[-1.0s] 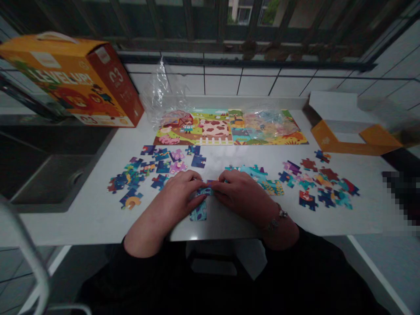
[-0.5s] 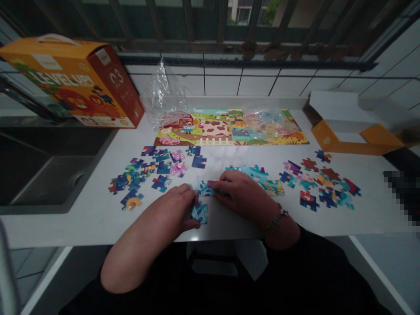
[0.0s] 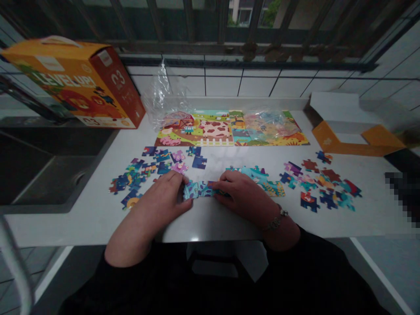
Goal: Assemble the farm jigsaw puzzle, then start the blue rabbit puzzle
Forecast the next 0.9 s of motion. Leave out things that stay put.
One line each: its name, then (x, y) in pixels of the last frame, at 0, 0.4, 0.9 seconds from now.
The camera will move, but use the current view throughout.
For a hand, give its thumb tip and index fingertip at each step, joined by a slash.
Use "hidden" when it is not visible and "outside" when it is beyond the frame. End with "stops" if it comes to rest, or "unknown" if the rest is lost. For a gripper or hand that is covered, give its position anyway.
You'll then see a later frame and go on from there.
left hand: (187, 198)/(188, 186) (192, 196)/(195, 192) (195, 194)/(195, 200)

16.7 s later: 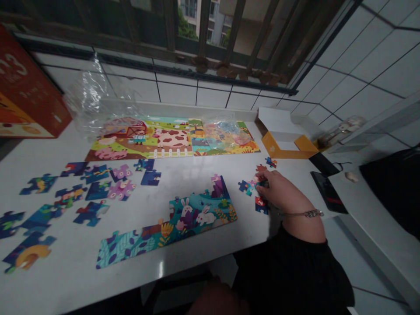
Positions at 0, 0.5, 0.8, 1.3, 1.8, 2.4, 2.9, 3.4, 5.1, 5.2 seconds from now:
teal and pink puzzle piece: (257, 181) (257, 181) (264, 176) (209, 179) (211, 186) (207, 185) (207, 189) (208, 188) hidden (202, 192)
right hand: (259, 186)/(255, 179) (257, 186)/(255, 175) (257, 177)/(263, 181) (210, 176)/(210, 173) (211, 182)/(206, 179) (206, 182)/(205, 177) (206, 188)/(203, 186) (208, 189)/(205, 182) (172, 183)/(176, 187) (142, 197)/(144, 198)

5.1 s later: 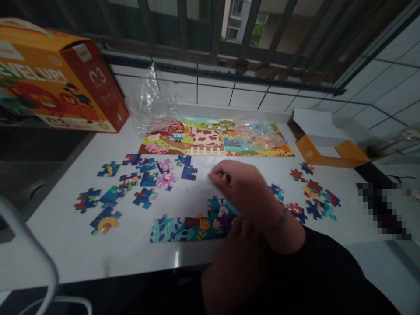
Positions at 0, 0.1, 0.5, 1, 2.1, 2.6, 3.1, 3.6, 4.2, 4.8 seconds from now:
pink-purple puzzle piece: (165, 165) (165, 165) (181, 167) (202, 170) (240, 178) stops
pink-purple puzzle piece with round spots: (166, 180) (166, 180) (166, 180) (166, 180) (166, 180) (166, 180) (187, 173) (254, 172) (252, 179) (249, 180)
right hand: (214, 177)/(216, 182) (187, 188)/(187, 188) (162, 182)/(167, 174) (198, 165)/(197, 160) (240, 183)/(238, 173) (182, 175)/(178, 169) (184, 177)/(189, 178) (252, 173)/(254, 167) (250, 176)/(251, 173) (250, 176)/(251, 174)

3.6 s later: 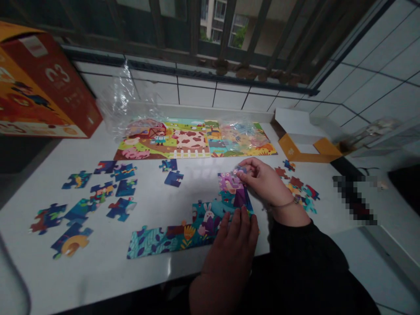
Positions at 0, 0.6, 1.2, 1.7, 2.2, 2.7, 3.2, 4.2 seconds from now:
pink-purple puzzle piece with round spots: (239, 173) (239, 180) (235, 182) stops
dark blue puzzle piece with teal and yellow pattern: (125, 171) (125, 171) (125, 171) (125, 171) (129, 175) (133, 179) (160, 196) (222, 167)
left hand: (253, 243)/(255, 218) (252, 242)/(255, 218) (254, 242)/(256, 218) (229, 213)/(225, 193) (133, 181)/(137, 173) (134, 183)/(133, 179) (170, 180)/(162, 184) (208, 219)/(210, 214)
right hand: (238, 175)/(240, 168) (237, 177)/(238, 175) (236, 178)/(237, 176) (237, 178)/(238, 177) (244, 170)/(245, 173) (245, 168)/(246, 172) (235, 173)/(235, 175) (228, 168)/(224, 160)

